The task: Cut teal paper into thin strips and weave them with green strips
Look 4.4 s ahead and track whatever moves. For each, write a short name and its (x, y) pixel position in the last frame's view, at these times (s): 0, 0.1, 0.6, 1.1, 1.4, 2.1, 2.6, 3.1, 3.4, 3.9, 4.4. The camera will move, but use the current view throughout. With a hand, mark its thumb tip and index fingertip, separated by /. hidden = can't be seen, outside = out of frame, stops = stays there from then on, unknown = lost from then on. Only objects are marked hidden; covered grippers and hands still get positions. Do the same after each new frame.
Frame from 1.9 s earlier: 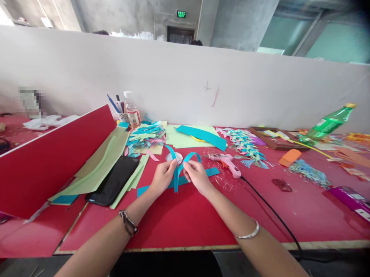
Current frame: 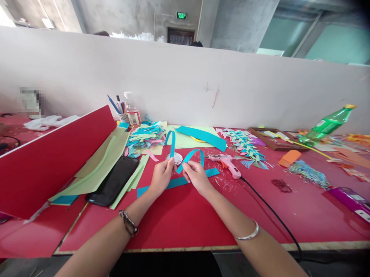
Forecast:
thin teal paper strip: (173, 142) (171, 141) (171, 145) (183, 161) (184, 162) (181, 195) (185, 197) (181, 195) (181, 194) (177, 188) (176, 188)
thin teal paper strip: (194, 152) (195, 151) (191, 156) (187, 162) stops
left hand: (174, 159)/(174, 173) (172, 157)/(173, 171) (173, 155)/(177, 162) (175, 171)/(182, 180) (172, 170)/(175, 182) (179, 203)/(178, 198) (182, 192)/(180, 196) (177, 190)/(177, 196) (171, 185)/(172, 191) (158, 180)/(160, 185) (150, 187)/(152, 190)
right hand: (183, 162)/(186, 173) (184, 161)/(188, 172) (186, 159)/(187, 155) (190, 148)/(190, 152) (198, 154)/(197, 150) (187, 197)/(193, 210) (187, 200)/(188, 200) (186, 195)/(192, 208) (188, 204)/(186, 202) (202, 192)/(201, 199) (205, 181)/(204, 191)

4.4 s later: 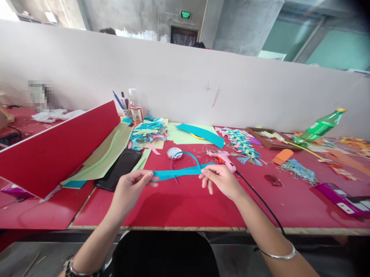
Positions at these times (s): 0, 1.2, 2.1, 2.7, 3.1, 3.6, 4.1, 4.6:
thin teal paper strip: (177, 173) (142, 185) (142, 171) stops
thin teal paper strip: (186, 153) (186, 153) (176, 153) (183, 163) (185, 166) (182, 170) (177, 167) (178, 165)
left hand: (153, 173)/(154, 177) (122, 177)/(123, 173) (156, 186)/(161, 172) (187, 162)/(189, 171) (184, 170)/(178, 178) (176, 174)/(173, 180) (171, 168)/(169, 175) (172, 167)/(169, 176)
right hand: (202, 170)/(201, 179) (166, 170)/(167, 174) (184, 152)/(180, 153) (191, 153)/(188, 151) (187, 163)/(185, 163) (183, 175)/(177, 167) (183, 171)/(184, 176) (184, 168)/(187, 173)

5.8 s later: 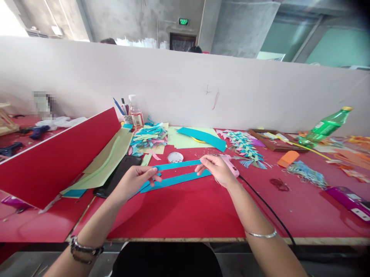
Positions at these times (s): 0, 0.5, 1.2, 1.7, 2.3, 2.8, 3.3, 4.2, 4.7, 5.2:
thin teal paper strip: (177, 165) (175, 169) (152, 179) (147, 176) stops
wide teal paper strip: (178, 179) (178, 179) (178, 179) (174, 182) (179, 187) (183, 186) (186, 205) (185, 205) (181, 204) (177, 203)
left hand: (157, 169)/(160, 180) (155, 173)/(156, 186) (147, 206)/(154, 198) (153, 208)/(149, 184) (156, 199)/(155, 179) (162, 192)/(166, 172) (176, 204)/(173, 209) (170, 210)/(173, 208) (164, 206)/(164, 209) (162, 204)/(162, 206)
right hand: (202, 159)/(200, 166) (199, 165)/(204, 175) (159, 169)/(165, 174) (182, 189)/(176, 178) (189, 192)/(183, 183) (191, 188)/(188, 191) (188, 205)/(183, 204) (183, 208)/(181, 209) (181, 205)/(184, 211) (179, 203)/(184, 206)

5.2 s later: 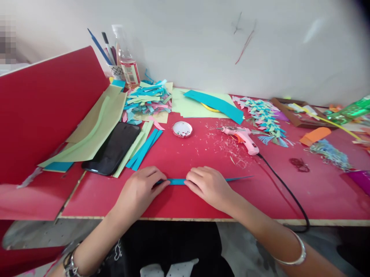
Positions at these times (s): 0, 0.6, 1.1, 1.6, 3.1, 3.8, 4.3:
wide teal paper strip: (184, 182) (183, 181) (183, 182) (185, 181) (198, 182) (201, 181) (202, 182)
left hand: (166, 182)/(166, 183) (166, 179)/(164, 182) (151, 179)/(149, 181) (155, 181)/(163, 175) (187, 221)/(183, 183) (186, 218)/(183, 181) (183, 217)/(183, 182)
right hand: (186, 181)/(191, 184) (186, 180)/(192, 185) (186, 179)/(192, 184) (186, 180)/(192, 184) (227, 180)/(232, 186) (233, 180)/(238, 185) (239, 180)/(246, 186)

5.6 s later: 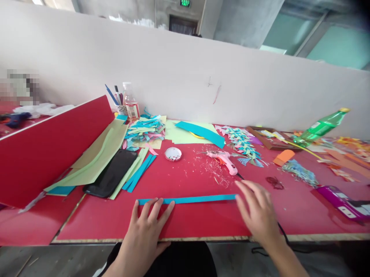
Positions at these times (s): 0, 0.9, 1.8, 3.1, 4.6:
wide teal paper strip: (188, 200) (186, 200) (182, 206) (182, 207) (176, 208)
left hand: (172, 236)/(174, 202) (168, 236)/(170, 202) (149, 214)/(148, 197) (172, 209)/(163, 218) (162, 203)/(166, 204)
right hand: (236, 198)/(233, 182) (202, 226)/(195, 198) (222, 207)/(220, 192) (182, 205)/(183, 212) (182, 209)/(184, 216)

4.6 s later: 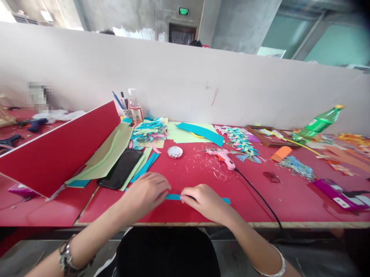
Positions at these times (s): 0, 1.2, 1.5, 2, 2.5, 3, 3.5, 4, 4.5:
wide teal paper strip: (178, 197) (187, 203) (181, 200) (172, 197) (176, 203) (181, 195) (181, 192) (179, 195) (189, 186)
left hand: (165, 192)/(169, 194) (178, 204)/(171, 213) (168, 200)/(165, 212) (157, 198)/(153, 209) (172, 193)/(174, 196) (172, 192)/(171, 189) (174, 194)/(172, 197) (162, 192)/(161, 197) (171, 183)/(173, 172)
right hand: (184, 197)/(185, 204) (186, 202)/(187, 209) (203, 197)/(201, 203) (232, 181)/(228, 183) (185, 196)/(184, 199) (183, 199)/(183, 198) (181, 196)/(182, 196) (191, 190)/(192, 199) (204, 189)/(202, 195)

